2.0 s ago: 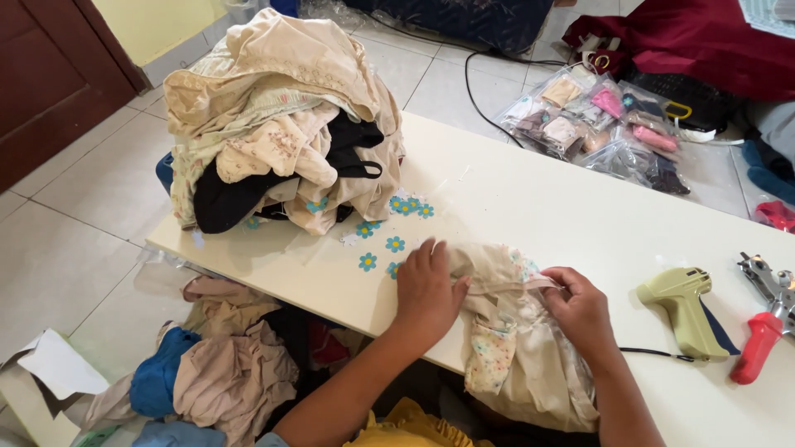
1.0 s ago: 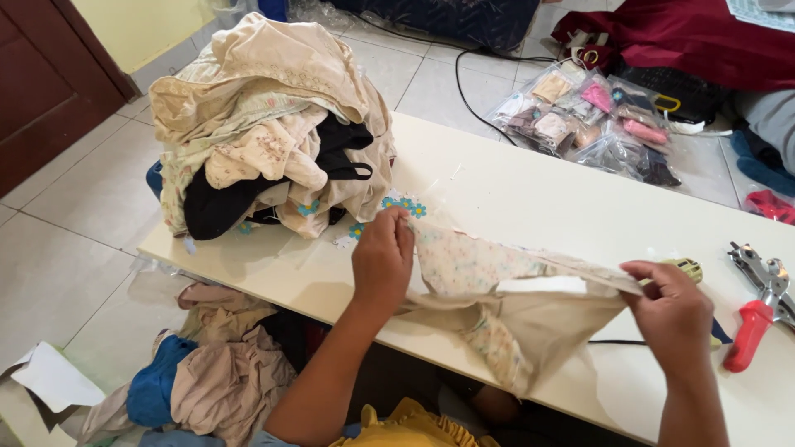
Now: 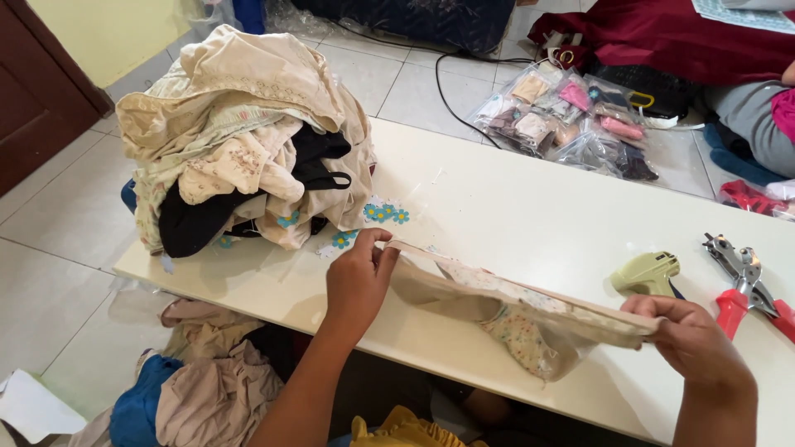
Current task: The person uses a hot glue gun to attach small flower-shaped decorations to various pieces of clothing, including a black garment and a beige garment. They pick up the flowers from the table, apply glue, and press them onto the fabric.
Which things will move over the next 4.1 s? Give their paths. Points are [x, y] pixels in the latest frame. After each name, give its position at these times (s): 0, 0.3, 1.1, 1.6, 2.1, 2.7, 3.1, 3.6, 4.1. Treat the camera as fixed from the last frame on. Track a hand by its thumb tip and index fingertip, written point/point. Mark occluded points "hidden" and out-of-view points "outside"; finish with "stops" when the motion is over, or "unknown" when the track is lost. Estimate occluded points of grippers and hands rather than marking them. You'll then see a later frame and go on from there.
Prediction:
beige floral-panel underwear: [522, 317] [524, 305] [521, 263] [526, 256] [521, 253] [525, 257] [520, 255] [524, 249] [527, 253]
olive green tagging gun: [647, 274] [647, 274] [647, 274] [647, 274] [670, 268] [745, 286] [557, 327] [505, 305] [516, 317]
left hand: [396, 251]/[389, 239] [422, 219]/[424, 203] [437, 299]/[442, 288] [440, 293]/[441, 286] [441, 296]/[442, 286] [448, 295]/[444, 290] [444, 287]/[441, 281] [446, 287]/[445, 288] [446, 294]/[448, 290]
right hand: [641, 319]/[639, 329] [652, 287]/[641, 267] [647, 313]/[644, 301] [654, 312]/[652, 281] [644, 294]/[681, 289] [730, 307]/[727, 285] [566, 366]/[538, 315] [501, 313]/[479, 292] [500, 331]/[496, 303]

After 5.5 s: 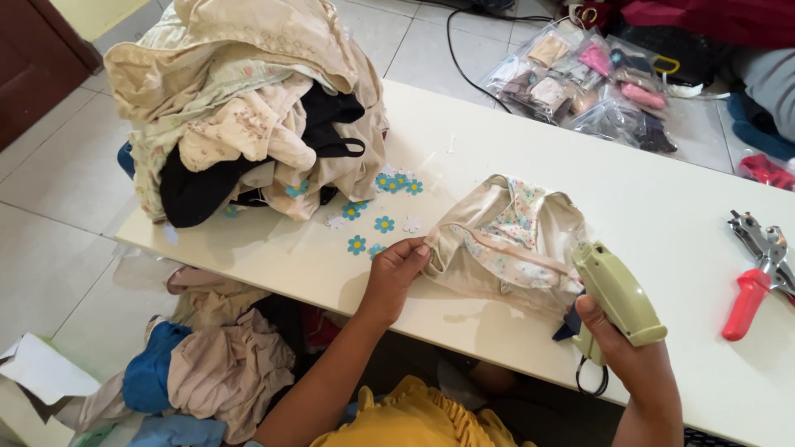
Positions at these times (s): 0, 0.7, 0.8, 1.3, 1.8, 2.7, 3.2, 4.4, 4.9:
beige floral-panel underwear: [512, 242] [516, 230] [516, 230] [517, 230] [531, 241] [532, 240] [518, 223] [530, 225] [533, 223]
olive green tagging gun: [614, 298] [514, 296] [512, 295] [510, 296] [512, 301] [512, 300] [548, 267] [504, 262] [504, 262]
blue paper flower with white back: [414, 186] [414, 186] [414, 186] [414, 186] [414, 186] [414, 186] [414, 186] hidden [435, 190]
left hand: [424, 255]/[434, 245] [437, 262]/[445, 253] [437, 263]/[444, 254] [439, 265]/[442, 253] [455, 269]/[468, 243] [455, 268]/[470, 244] [474, 303]/[485, 293] [409, 197]/[412, 194] [426, 187]/[430, 197]
right hand: [583, 307]/[591, 296] [514, 299]/[485, 292] [509, 300]/[482, 293] [503, 303]/[484, 290] [483, 319]/[482, 291] [474, 314]/[486, 269] [503, 259]/[562, 232] [498, 262]/[516, 232] [502, 261]/[518, 232]

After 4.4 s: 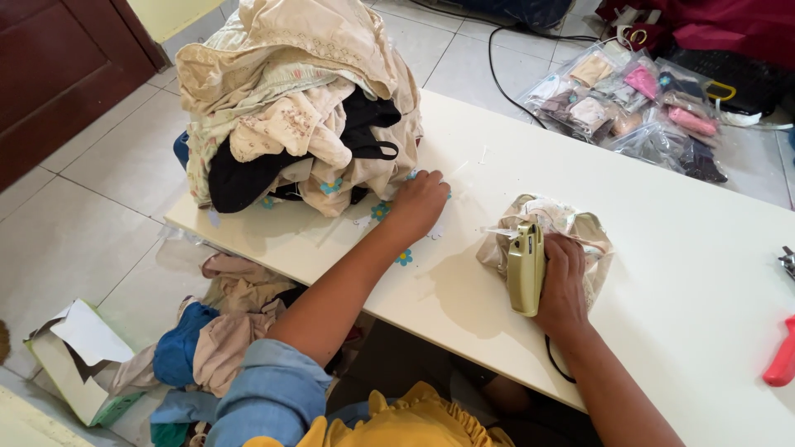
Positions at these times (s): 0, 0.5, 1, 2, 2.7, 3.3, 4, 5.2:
blue paper flower with white back: hidden [461, 191] [477, 201] [478, 208] [443, 215] [436, 218] [435, 216] [443, 218]
left hand: [434, 197]/[438, 195] [453, 188]/[455, 198] [474, 210]/[476, 191] [465, 214]/[469, 210] [443, 219]/[451, 208] [438, 222]/[441, 215] [434, 221]/[436, 214] [440, 223]/[439, 219]

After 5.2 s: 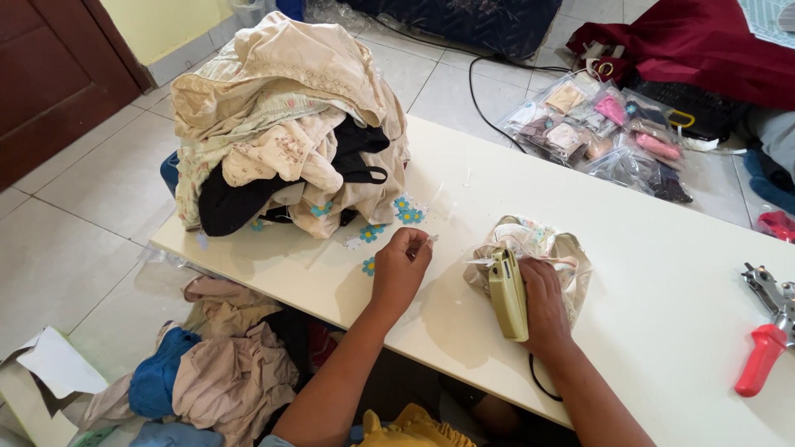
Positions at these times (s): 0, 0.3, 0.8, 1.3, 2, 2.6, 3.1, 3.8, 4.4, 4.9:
beige floral-panel underwear: [539, 252] [538, 250] [536, 253] [532, 259] [539, 261] [538, 261] [531, 263] [527, 263] [531, 255] [533, 252]
olive green tagging gun: [508, 294] [507, 294] [511, 295] [519, 288] [505, 284] [505, 285] [489, 305] [482, 310] [505, 297] [508, 278]
blue paper flower with white back: [431, 240] [429, 239] [436, 240] [437, 237] [428, 237] [426, 241] [430, 239] [411, 240] [404, 237] [423, 250]
left hand: [428, 244]/[426, 240] [429, 244]/[427, 241] [430, 246]/[428, 237] [432, 244]/[431, 232] [425, 243]/[426, 233] [427, 243]/[425, 239] [427, 242]/[428, 233] [416, 246]/[427, 226] [396, 240]/[401, 230] [421, 257]/[418, 257]
right hand: [505, 290]/[514, 261] [503, 294]/[512, 262] [494, 301]/[512, 265] [485, 307]/[489, 276] [475, 289]/[496, 254] [474, 292]/[494, 254] [464, 316]/[476, 273] [486, 294]/[475, 274] [475, 308]/[495, 255] [498, 283]/[512, 246]

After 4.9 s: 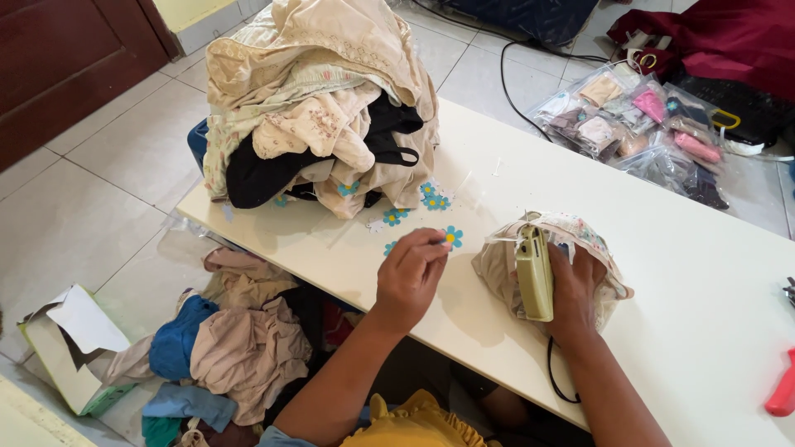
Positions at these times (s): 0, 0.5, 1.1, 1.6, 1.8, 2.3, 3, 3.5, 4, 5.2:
beige floral-panel underwear: [562, 248] [562, 247] [561, 245] [565, 249] [580, 250] [614, 236] [652, 237] [636, 250] [624, 257] [619, 264]
olive green tagging gun: [533, 273] [532, 275] [529, 276] [532, 276] [548, 265] [585, 229] [617, 234] [606, 270] [568, 271] [567, 272]
blue paper flower with white back: [452, 237] [458, 237] [455, 236] [485, 241] [530, 229] [639, 275] [612, 244] [548, 191] [533, 189] [535, 197]
left hand: [449, 244]/[447, 244] [459, 247]/[451, 250] [454, 242]/[456, 242] [488, 248]/[477, 230] [520, 242]/[520, 228] [623, 277]/[615, 259] [599, 245]/[594, 238] [539, 192]/[539, 185] [532, 194]/[529, 186] [535, 203]/[528, 190]
right hand: [522, 277]/[540, 240] [515, 279]/[538, 243] [507, 287]/[534, 247] [508, 286]/[538, 246] [528, 277]/[557, 241] [582, 250]/[600, 225] [605, 245]/[639, 226] [562, 267]/[595, 236] [536, 275]/[564, 237] [535, 276]/[562, 243]

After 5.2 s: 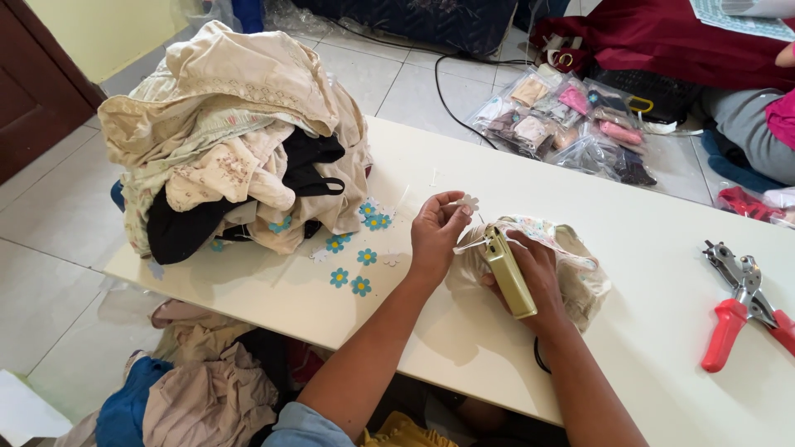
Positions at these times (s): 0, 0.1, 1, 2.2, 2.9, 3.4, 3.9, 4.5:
olive green tagging gun: [508, 272] [512, 273] [523, 263] [524, 263] [530, 263] stops
blue paper flower with white back: [468, 204] [472, 205] [481, 215] [474, 215] [478, 215] [470, 211] [470, 215] [477, 216]
left hand: [469, 210]/[462, 198] [470, 211]/[462, 197] [478, 220]/[478, 215] [474, 213]/[477, 212] [472, 213]/[478, 209] [471, 216]/[470, 207] [460, 209]/[464, 213] [469, 214]/[471, 212]
right hand: [479, 280]/[500, 245] [481, 279]/[501, 244] [497, 280]/[504, 249] [499, 279]/[501, 257] [504, 278]/[510, 261] stops

